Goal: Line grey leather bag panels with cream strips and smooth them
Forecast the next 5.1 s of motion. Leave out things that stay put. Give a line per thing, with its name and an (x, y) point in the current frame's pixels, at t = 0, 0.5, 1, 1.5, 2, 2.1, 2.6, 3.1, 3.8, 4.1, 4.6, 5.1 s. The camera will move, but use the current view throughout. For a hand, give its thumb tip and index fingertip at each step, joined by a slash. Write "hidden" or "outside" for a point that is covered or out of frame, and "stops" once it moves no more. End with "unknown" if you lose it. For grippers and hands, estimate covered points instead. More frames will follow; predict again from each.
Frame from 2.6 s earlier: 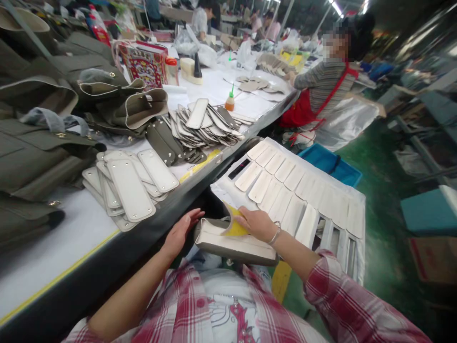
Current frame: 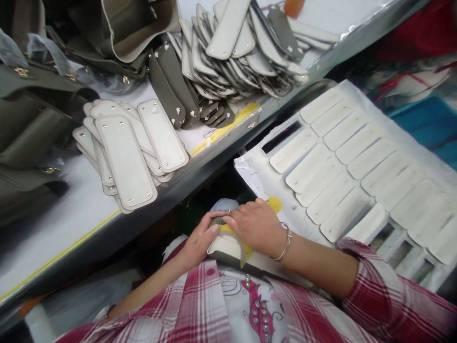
yellow plastic scraper: (241, 242) (285, 283) outside (209, 312) (196, 292) (196, 288) (204, 278) (213, 274) (217, 281) (238, 300) (292, 337) (315, 328)
grey leather bag with cream strip: (239, 253) (249, 263) (258, 275) (264, 280) (262, 270) (262, 271) (270, 266) (273, 260) (280, 265) (274, 282) (253, 274) (259, 271)
left hand: (217, 226)/(224, 215) (212, 226)/(225, 221) (214, 240)/(224, 227) (219, 239)/(227, 232) (190, 216)/(225, 222) (188, 218)/(224, 222) (214, 218)/(229, 221) (233, 223)/(232, 212) (254, 233)/(242, 230) (195, 211)/(217, 204) (204, 249)/(213, 227) (210, 248)/(218, 228)
right hand: (224, 219)/(233, 220) (277, 259)/(286, 265) (221, 332)/(224, 317) (207, 298)/(207, 293) (199, 285)/(195, 284) (197, 282)/(193, 283) (204, 274)/(196, 277) (212, 271)/(202, 273) (218, 272)/(210, 278) (242, 294)/(233, 291) (310, 340)/(294, 318) (336, 328)/(315, 310)

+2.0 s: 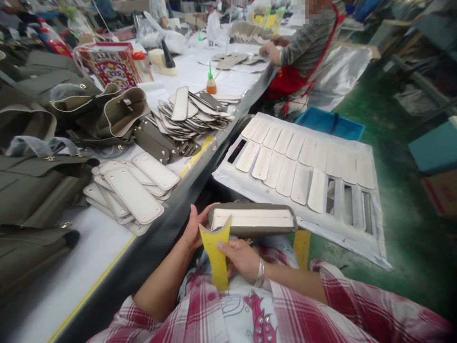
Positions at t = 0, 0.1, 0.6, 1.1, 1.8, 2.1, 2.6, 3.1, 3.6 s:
yellow plastic scraper: (217, 253) (216, 252) (219, 243) (224, 238) (229, 244) (246, 244) (281, 239) (293, 231) (284, 227)
grey leather bag with cream strip: (253, 219) (252, 219) (256, 214) (259, 214) (265, 217) (262, 220) (249, 224) (253, 223) (248, 223)
left hand: (195, 203)/(219, 204) (194, 204)/(219, 204) (210, 198)/(222, 202) (223, 199)/(222, 198) (239, 201)/(232, 206) (197, 196)/(210, 196) (211, 219)/(212, 209) (215, 219)/(216, 209) (216, 217)/(219, 209)
right hand: (216, 242)/(214, 254) (214, 242)/(213, 254) (218, 236)/(213, 248) (222, 233)/(217, 243) (227, 237)/(224, 244) (246, 237)/(242, 241) (285, 229)/(279, 230) (298, 220)/(290, 224) (282, 213)/(276, 214)

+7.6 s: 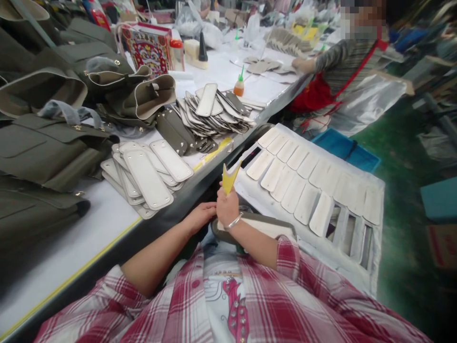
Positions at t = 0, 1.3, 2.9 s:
yellow plastic scraper: hidden (193, 184) (226, 180)
grey leather bag with cream strip: (253, 230) (236, 227) (250, 226)
left hand: (221, 212)/(226, 209) (203, 188)/(211, 185) (218, 212)/(222, 207)

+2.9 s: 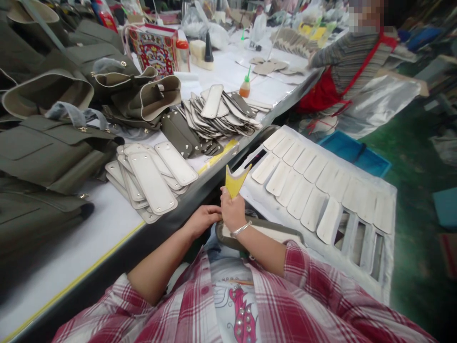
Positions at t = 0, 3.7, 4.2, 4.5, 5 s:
yellow plastic scraper: (234, 186) (307, 243) stops
grey studded leather base panel: (152, 182) (246, 239) (262, 239) stops
left hand: (225, 218)/(228, 213) (231, 226)/(219, 236) (233, 221)/(223, 230) (229, 221)/(221, 230) (229, 223)/(219, 229)
right hand: (223, 189)/(221, 189) (316, 248)/(317, 257) (309, 244)/(312, 256) stops

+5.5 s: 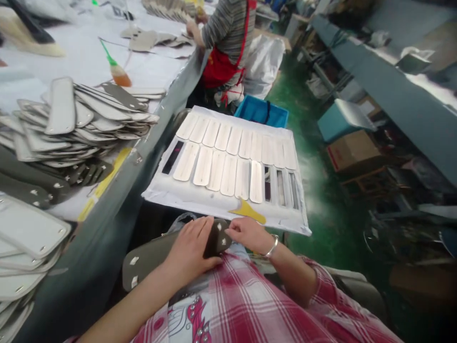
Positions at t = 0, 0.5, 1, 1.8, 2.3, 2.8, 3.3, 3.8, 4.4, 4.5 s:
grey studded leather base panel: (171, 254) (177, 250) (180, 250) (177, 250) (177, 252) (178, 250) (181, 252) (171, 248) (165, 250) (165, 251)
left hand: (213, 256)/(211, 222) (224, 249)/(220, 222) (224, 252)/(221, 221) (226, 249)/(220, 226) (223, 254)/(222, 219) (222, 253)/(225, 236) (164, 261)/(160, 246) (112, 273)/(114, 285) (115, 272)/(109, 287) (115, 274)/(105, 286)
right hand: (227, 232)/(231, 236) (229, 231)/(234, 238) (229, 231)/(234, 238) (228, 231)/(235, 234) (226, 231)/(231, 230) (226, 230)/(230, 230) (221, 225)/(227, 215) (127, 296)/(125, 250) (129, 292)/(123, 252) (128, 293)/(122, 253)

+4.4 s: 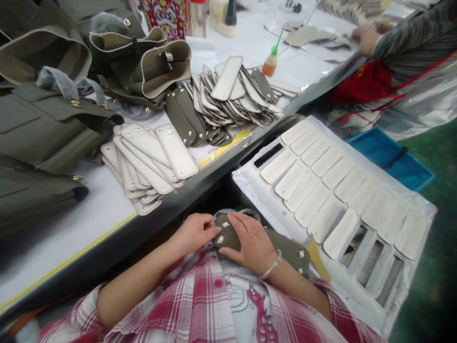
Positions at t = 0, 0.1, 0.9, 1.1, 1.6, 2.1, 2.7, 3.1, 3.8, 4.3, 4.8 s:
grey studded leather base panel: (266, 244) (265, 244) (266, 250) (265, 243) (264, 242) (261, 247) (263, 241) (255, 244) (265, 250) (265, 247) (265, 253)
left hand: (221, 228)/(212, 235) (221, 229)/(210, 232) (220, 232)/(211, 227) (221, 230)/(212, 225) (223, 228)/(212, 222) (222, 229)/(211, 223) (223, 227)/(213, 223) (228, 232)/(232, 214) (255, 262)/(260, 231) (265, 265)/(264, 229) (251, 277)/(266, 234)
right hand: (222, 250)/(227, 217) (221, 250)/(226, 217) (216, 247)/(226, 215) (218, 248)/(226, 215) (218, 243)/(225, 216) (219, 244)/(225, 216) (218, 244)/(227, 217) (271, 252)/(275, 228) (267, 271)/(273, 235) (266, 262)/(271, 234) (266, 284)/(275, 236)

